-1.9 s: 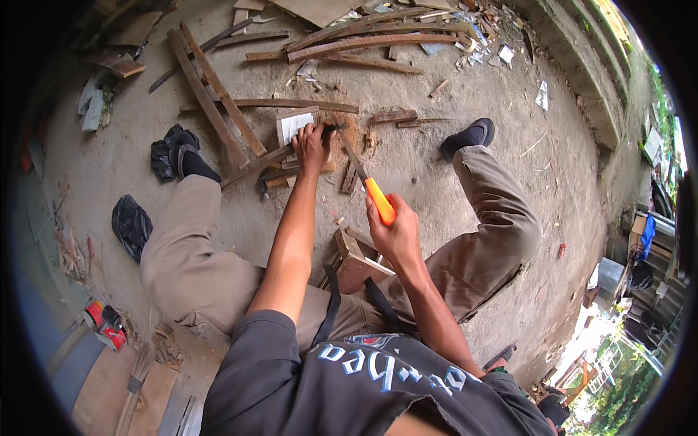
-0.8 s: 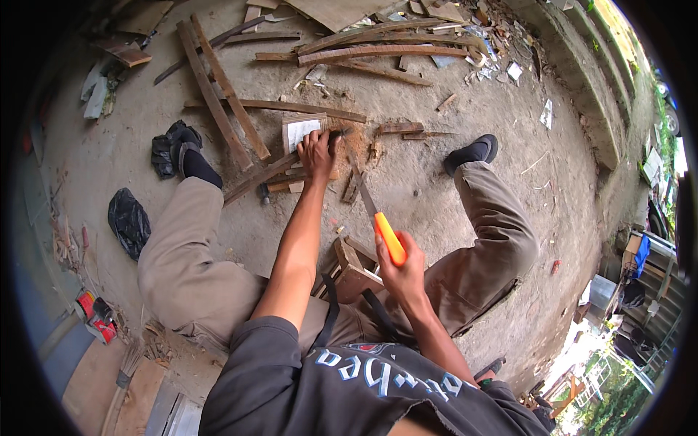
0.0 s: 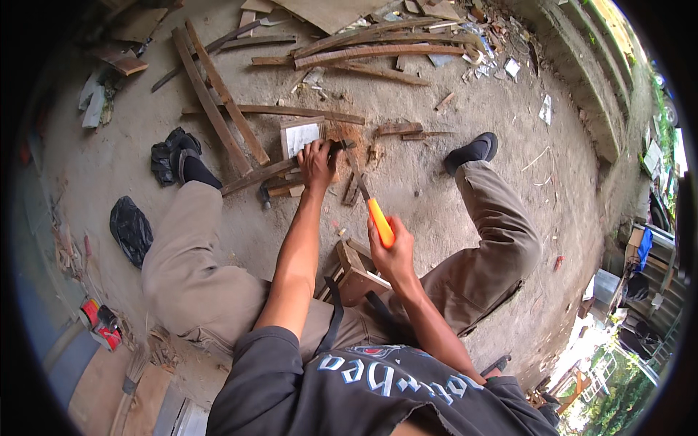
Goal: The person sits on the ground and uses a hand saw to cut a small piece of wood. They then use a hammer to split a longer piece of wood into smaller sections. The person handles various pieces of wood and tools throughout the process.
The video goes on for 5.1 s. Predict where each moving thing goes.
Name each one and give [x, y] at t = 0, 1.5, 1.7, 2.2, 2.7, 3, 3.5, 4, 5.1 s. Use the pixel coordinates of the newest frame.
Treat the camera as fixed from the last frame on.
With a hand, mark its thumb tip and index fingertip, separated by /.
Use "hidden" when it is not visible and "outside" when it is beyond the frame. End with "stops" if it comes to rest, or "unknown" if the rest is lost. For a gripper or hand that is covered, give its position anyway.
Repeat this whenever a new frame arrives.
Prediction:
hand saw with orange-yellow handle: [371, 202] [426, 133] [400, 143] [397, 149] [384, 206] [387, 214] [381, 231] [378, 240] [364, 239]
dark narrow wooden strip: [279, 168] [284, 167] [228, 174] [264, 159] [266, 156] [270, 160] [274, 164] stops
left hand: [340, 149]/[330, 142] [377, 153]/[377, 125] [360, 158]/[361, 127] [333, 158]/[331, 141] [322, 154]/[296, 137] [304, 156]/[283, 148] [314, 163]/[287, 155] [314, 170]/[282, 160] [317, 169]/[286, 167]
right hand: [373, 228]/[381, 228] [392, 153]/[414, 147] [385, 151]/[375, 149] [383, 163]/[392, 156] [385, 240]/[393, 232] [391, 251]/[397, 242] [384, 267]/[389, 259] [379, 274]/[387, 265] [365, 275]/[372, 264]

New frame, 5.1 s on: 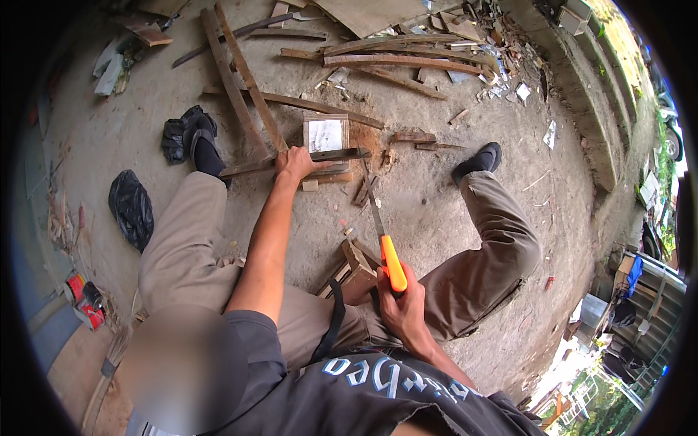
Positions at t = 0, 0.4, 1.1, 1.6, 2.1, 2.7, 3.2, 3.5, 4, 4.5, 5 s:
hand saw with orange-yellow handle: [384, 234] [391, 226] [387, 233] [398, 236] [395, 227] [393, 234] [387, 197] [385, 186] [388, 200] [397, 201] [395, 207]
left hand: [333, 167]/[301, 161] [333, 167]/[301, 163] [334, 160]/[303, 138] [346, 134]/[340, 140] stops
right hand: [382, 270]/[389, 260] [389, 260]/[396, 251] [385, 269]/[390, 259] [396, 269]/[400, 267] [391, 258]/[395, 267] [389, 258]/[393, 266] [384, 230]/[388, 239] [381, 217]/[385, 220] [386, 241]/[390, 241] [402, 243]/[402, 256] [395, 257]/[396, 255]

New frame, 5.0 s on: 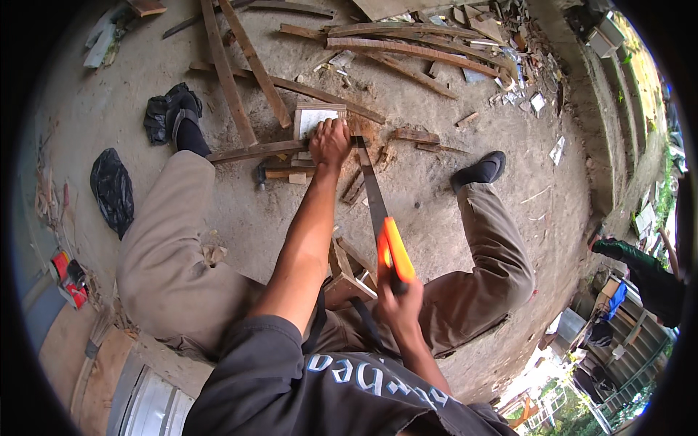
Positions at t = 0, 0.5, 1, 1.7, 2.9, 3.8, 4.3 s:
hand saw with orange-yellow handle: [385, 221] [379, 208] [382, 214] [380, 233] [374, 214] [378, 208] [381, 196]
right hand: [379, 276]/[381, 273] [373, 261]/[377, 258] [374, 264]/[378, 264] [373, 281]/[378, 275] [366, 263]/[371, 268] [372, 254]/[373, 257] [375, 237]/[377, 244]

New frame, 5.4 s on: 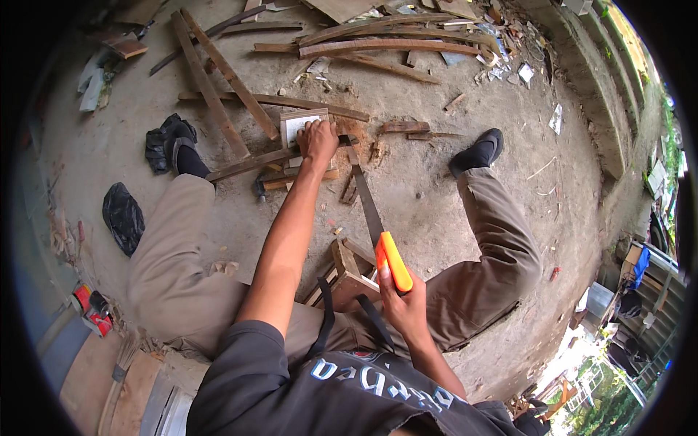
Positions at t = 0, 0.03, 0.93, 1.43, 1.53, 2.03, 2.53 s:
hand saw with orange-yellow handle: [382, 233] [382, 235] [374, 243] [383, 237] [384, 238] [378, 225] [395, 218]
left hand: [333, 125]/[328, 130] [332, 124]/[327, 129] [328, 111]/[315, 105] [333, 120]/[327, 122] [336, 123]/[329, 128] [336, 118]/[330, 121] [342, 129]/[333, 129]
right hand: [381, 269]/[380, 273] [381, 269]/[380, 274] [372, 284]/[382, 287] [383, 274]/[385, 279] [382, 272]/[385, 277] [380, 265]/[385, 271] [397, 256]/[398, 264]

